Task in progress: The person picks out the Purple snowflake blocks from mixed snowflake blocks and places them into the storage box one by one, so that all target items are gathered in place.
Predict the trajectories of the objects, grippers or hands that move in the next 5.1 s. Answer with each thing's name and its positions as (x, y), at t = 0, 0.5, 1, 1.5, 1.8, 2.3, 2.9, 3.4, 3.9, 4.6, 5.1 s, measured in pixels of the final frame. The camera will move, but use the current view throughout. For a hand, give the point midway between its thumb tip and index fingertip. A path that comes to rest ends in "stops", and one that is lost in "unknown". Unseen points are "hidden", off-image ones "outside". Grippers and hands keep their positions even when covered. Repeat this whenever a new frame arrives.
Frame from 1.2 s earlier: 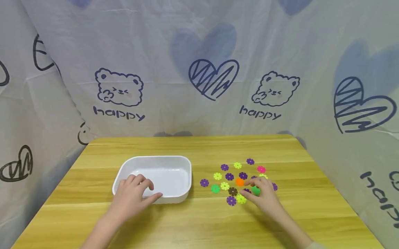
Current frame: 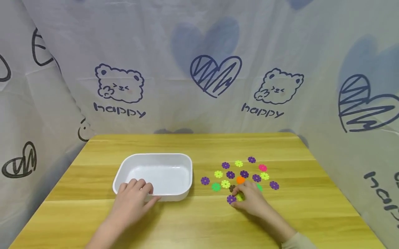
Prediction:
purple snowflake block: (231, 199) (230, 199) (229, 199) (229, 196) (229, 188) (209, 176) (175, 165) (154, 156) (139, 156) (138, 174) (138, 174)
right hand: (230, 197) (228, 196) (227, 196) (226, 192) (224, 187) (206, 175) (176, 163) (156, 155) (144, 154) (165, 153) (193, 157)

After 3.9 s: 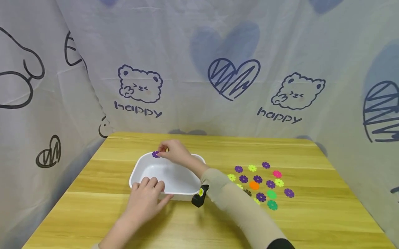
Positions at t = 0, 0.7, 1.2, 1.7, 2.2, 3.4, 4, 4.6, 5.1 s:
purple snowflake block: (156, 154) (154, 172) stops
purple snowflake block: (218, 183) (218, 183) (218, 183) (218, 183) (217, 182) (215, 178) (214, 165) (187, 158) (169, 164)
right hand: (160, 152) (180, 153) (208, 159) (215, 174) (214, 180) (216, 175) (215, 163) (190, 155) (172, 160)

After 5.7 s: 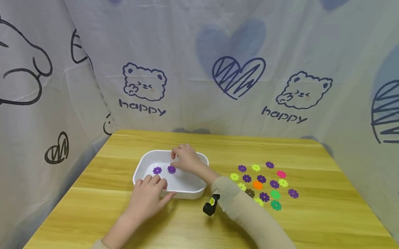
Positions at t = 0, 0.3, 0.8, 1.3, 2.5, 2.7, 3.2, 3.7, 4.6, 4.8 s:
purple snowflake block: (247, 178) (247, 178) (247, 178) (247, 178) (247, 178) (247, 180) (249, 178) (244, 169) (206, 163) (199, 161)
right hand: (172, 161) (181, 157) (208, 158) (235, 161) (244, 177) (245, 178) (247, 177) (242, 170) (207, 164) (200, 162)

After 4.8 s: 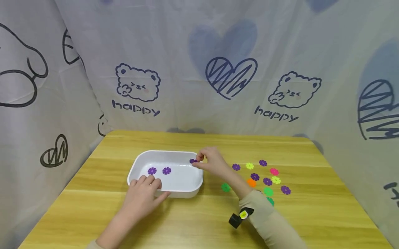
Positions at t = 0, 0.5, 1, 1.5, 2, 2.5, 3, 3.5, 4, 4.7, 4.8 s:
purple snowflake block: (193, 161) (181, 162) (180, 172) stops
purple snowflake block: (236, 167) (236, 167) (236, 167) (236, 167) (236, 167) (236, 167) (237, 166) (237, 169) (232, 168) (203, 163) (198, 163)
right hand: (194, 162) (182, 162) (180, 161) (203, 157) (226, 154) (232, 158) (234, 164) (233, 163) (228, 163) (202, 159) (197, 160)

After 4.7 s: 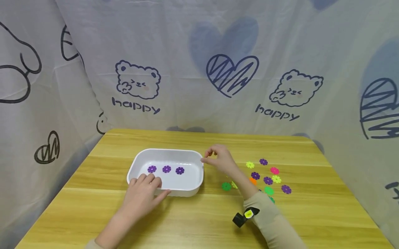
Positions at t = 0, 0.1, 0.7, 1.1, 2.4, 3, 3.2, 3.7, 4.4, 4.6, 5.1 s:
purple snowflake block: (203, 161) (198, 162) (192, 167) (193, 171) stops
purple snowflake block: (258, 193) (258, 193) (258, 193) (258, 193) (258, 193) (258, 193) (258, 192) (260, 192) (253, 187) (242, 180) (216, 165)
right hand: (202, 158) (198, 158) (191, 163) (195, 160) (250, 178) (254, 190) (254, 190) (257, 188) (249, 181) (239, 174) (216, 160)

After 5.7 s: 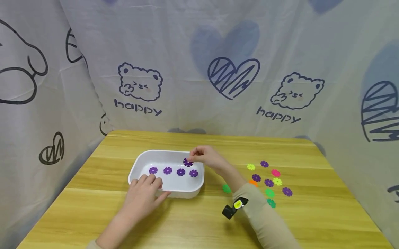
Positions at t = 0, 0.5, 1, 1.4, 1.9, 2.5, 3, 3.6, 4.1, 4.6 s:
purple snowflake block: (188, 162) (168, 164) (160, 167) (161, 175) stops
right hand: (188, 157) (168, 160) (160, 162) (160, 162) (177, 156) (215, 158) (241, 162) (251, 172) stops

